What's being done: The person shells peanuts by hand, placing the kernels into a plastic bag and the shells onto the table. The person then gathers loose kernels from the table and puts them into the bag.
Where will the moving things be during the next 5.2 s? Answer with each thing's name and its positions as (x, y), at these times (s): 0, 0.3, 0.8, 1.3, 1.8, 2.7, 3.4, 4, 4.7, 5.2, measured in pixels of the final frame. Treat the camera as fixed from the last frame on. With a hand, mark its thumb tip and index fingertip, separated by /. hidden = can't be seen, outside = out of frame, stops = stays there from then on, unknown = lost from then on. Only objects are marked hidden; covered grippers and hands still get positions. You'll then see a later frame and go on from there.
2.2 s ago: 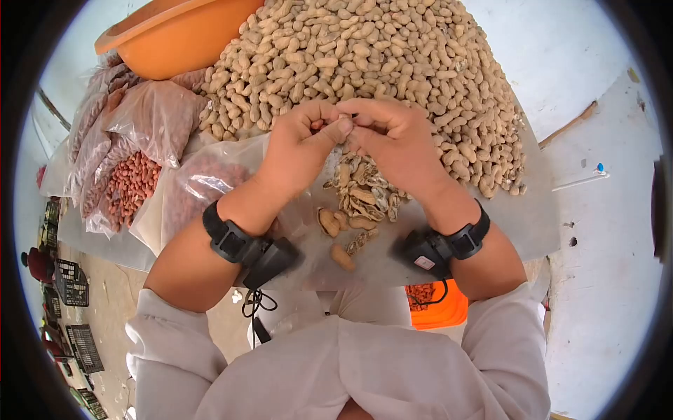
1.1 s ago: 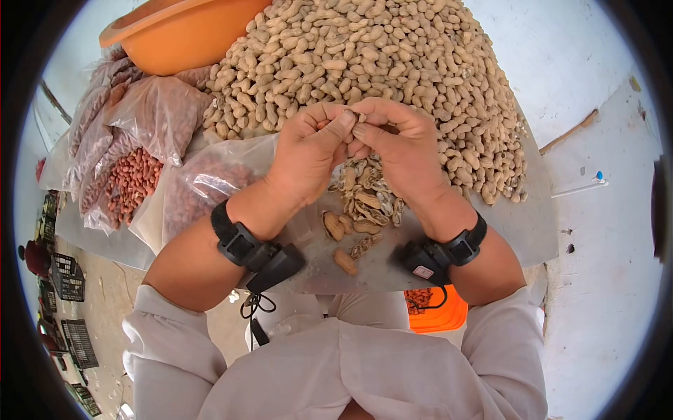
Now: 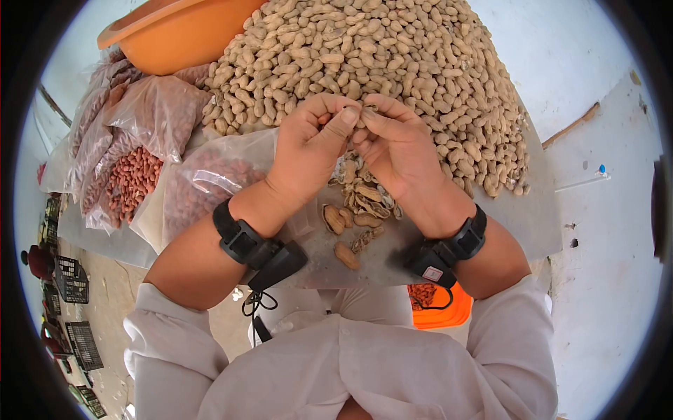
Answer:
peanut pod: (364, 113) (364, 115) (362, 100) (347, 129) hidden hidden hidden hidden hidden hidden
handful of red peanut kernels: (324, 120) (326, 120) (328, 127) (331, 132) (308, 123) hidden (333, 124) (324, 121) (329, 128) (332, 133)
left hand: (353, 110)/(361, 111) (351, 113)/(359, 113) (336, 103)/(355, 103) (329, 110)/(337, 122) (311, 92)/(328, 95) (343, 104)/(350, 100) (359, 125)/(363, 126) (353, 109)/(360, 119) (333, 95)/(352, 105) (332, 106)/(340, 123)
right hand: (370, 111)/(370, 100) (371, 110)/(371, 100) (375, 105)/(377, 87) (362, 120)/(351, 114) (379, 122)/(368, 117) (365, 115)/(360, 100) (352, 128)/(348, 119) (356, 132)/(351, 104) (361, 118)/(358, 93) (361, 124)/(348, 99)

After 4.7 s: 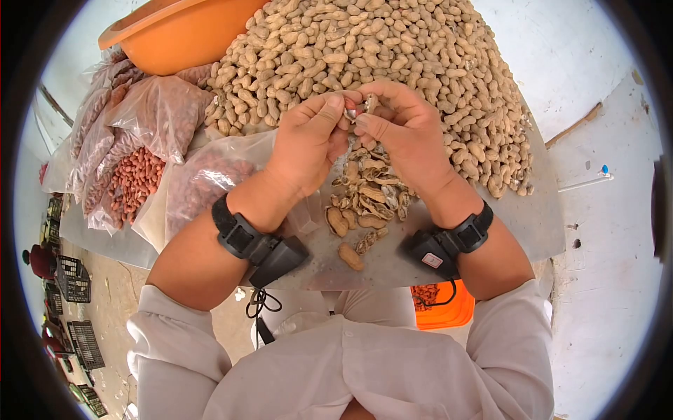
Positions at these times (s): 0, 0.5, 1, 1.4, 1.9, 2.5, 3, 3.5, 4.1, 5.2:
peanut pod: (363, 107) (350, 113) (361, 119) hidden hidden hidden hidden hidden hidden hidden
peanut pod: hidden hidden hidden hidden hidden (358, 102) (352, 106) (360, 112) (356, 123) (360, 123)
handful of red peanut kernels: (332, 129) (336, 134) (335, 144) (308, 120) (319, 129) (326, 117) (328, 121) (331, 124) (342, 133) (348, 135)
left hand: (337, 96)/(356, 106) (336, 107)/(344, 124) (344, 112)/(357, 125) (307, 87)/(334, 96) (327, 96)/(344, 99) (350, 114)/(354, 101) (349, 108)/(357, 100) (360, 118)/(365, 119) (369, 131)/(371, 125) (373, 131)/(375, 140)
right hand: (365, 119)/(362, 93) (365, 125)/(353, 99) (372, 120)/(368, 93) (377, 145)/(367, 130) (375, 144)/(364, 137) (381, 104)/(373, 97) (366, 117)/(357, 108) (364, 114)/(349, 116) (355, 111)/(362, 124) (361, 106)/(359, 126)

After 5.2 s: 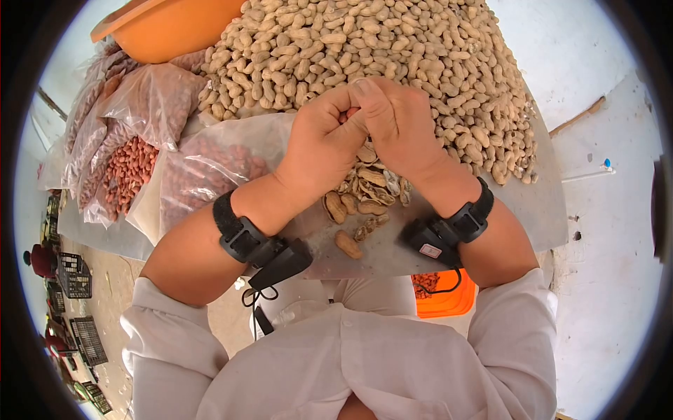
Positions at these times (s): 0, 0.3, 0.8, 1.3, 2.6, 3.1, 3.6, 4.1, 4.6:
peanut pod: (360, 102) (367, 97) (359, 90) (364, 89) (374, 87) (357, 82) (359, 86) (366, 83) (365, 82)
handful of red peanut kernels: (347, 114) (344, 109) (339, 108) (334, 107) (340, 109) hidden hidden hidden hidden
left hand: (374, 110)/(375, 120) (375, 102)/(383, 108) (346, 90)/(354, 68) (366, 105)/(360, 73) (375, 105)/(373, 79) (350, 83)/(365, 89) (348, 80)/(358, 100) (360, 91)/(369, 102) (346, 83)/(358, 96)
right hand: (360, 83)/(358, 105) (367, 87)/(347, 85) (362, 101)/(354, 80) (367, 90)/(362, 83) (367, 88)/(361, 84) (368, 92)/(351, 71) (366, 92)/(352, 78) (382, 79)/(360, 85) (376, 87)/(363, 79)

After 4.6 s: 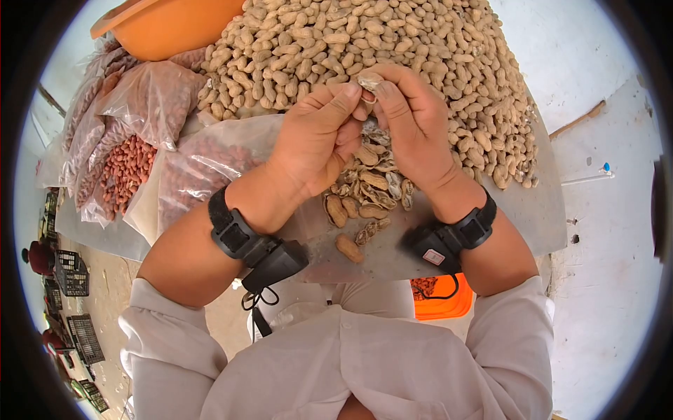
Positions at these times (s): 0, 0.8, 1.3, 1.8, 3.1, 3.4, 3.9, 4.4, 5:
peanut pod: (369, 84) (358, 75) (348, 90) (344, 92) (357, 91) (350, 92) (346, 88) (351, 87) (376, 104)
handful of red peanut kernels: hidden hidden hidden hidden (341, 128) (337, 124) (335, 120) (338, 128) (324, 113)
left hand: (350, 85)/(362, 98) (361, 96)/(370, 98) (359, 100)/(362, 105) (355, 105)/(344, 110) (361, 102)/(368, 102) (351, 96)/(358, 92) (341, 95)/(351, 102) (346, 95)/(358, 108) (324, 78)/(335, 98)
right hand: (381, 89)/(367, 80) (380, 86)/(361, 77) (371, 99)/(359, 86) (365, 101)/(356, 85) (381, 82)/(366, 89) (375, 86)/(365, 82) (368, 94)/(371, 83) (381, 86)/(380, 78) (385, 99)/(382, 86)

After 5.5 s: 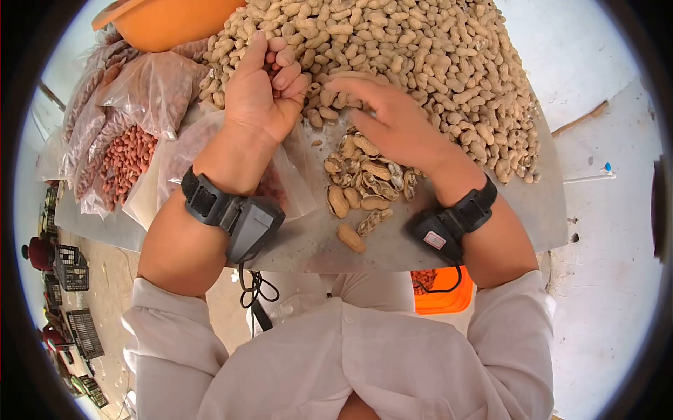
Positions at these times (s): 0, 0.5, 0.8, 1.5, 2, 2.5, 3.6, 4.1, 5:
peanut pod: hidden hidden hidden (372, 70) (371, 89) (365, 93) (367, 78) (365, 74) (381, 69)
handful of red peanut kernels: (272, 67) (285, 72) (299, 76) (315, 83) (326, 88) (334, 100) (335, 94) (341, 87) (353, 74)
left hand: (261, 34)/(278, 46) (276, 37)/(296, 49) (295, 43)/(312, 51) (335, 64)/(343, 58) (365, 89)/(365, 93) (361, 103)/(366, 97) (371, 92)/(367, 69) (364, 83)/(369, 73) (359, 74)/(370, 66)
right hand: (353, 111)/(333, 94) (355, 117)/(344, 108) (355, 121)/(344, 113) (375, 82)/(378, 75) (374, 85)/(367, 72) (347, 108)/(344, 90) (377, 84)/(369, 77) (375, 78)/(371, 93) (393, 67)/(377, 77)

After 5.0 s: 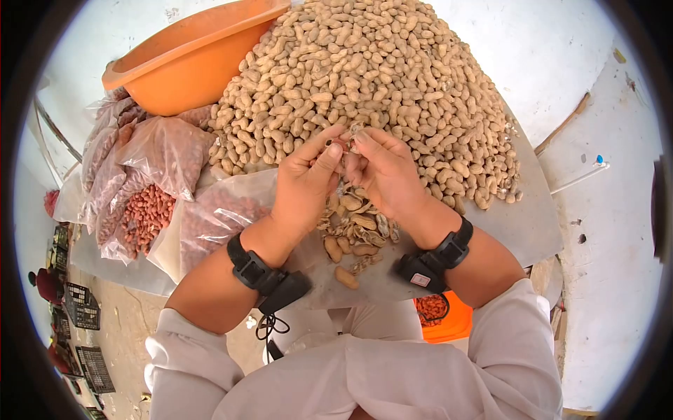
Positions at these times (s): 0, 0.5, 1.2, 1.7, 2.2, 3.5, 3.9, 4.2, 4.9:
peanut pod: (351, 138) (334, 158) (340, 142) (341, 143) (346, 142) (348, 144) hidden hidden hidden
handful of red peanut kernels: (330, 145) (320, 175) hidden hidden hidden (321, 168) (290, 150) (288, 152) (301, 163)
left hand: (335, 146)/(344, 135) (316, 142)/(328, 150) (335, 149)/(338, 155) (334, 149)/(331, 163) (341, 153)/(336, 165) (320, 143)/(328, 152) (289, 124)/(302, 127) (283, 121)/(300, 125) (306, 133)/(315, 135)
right hand: (360, 135)/(349, 145) (342, 162)/(337, 139) (348, 151)/(344, 141) (347, 150)/(339, 143) (353, 142)/(343, 145) (356, 154)/(355, 144) (373, 196)/(362, 189) (365, 165)/(357, 158) (366, 162)/(350, 161)

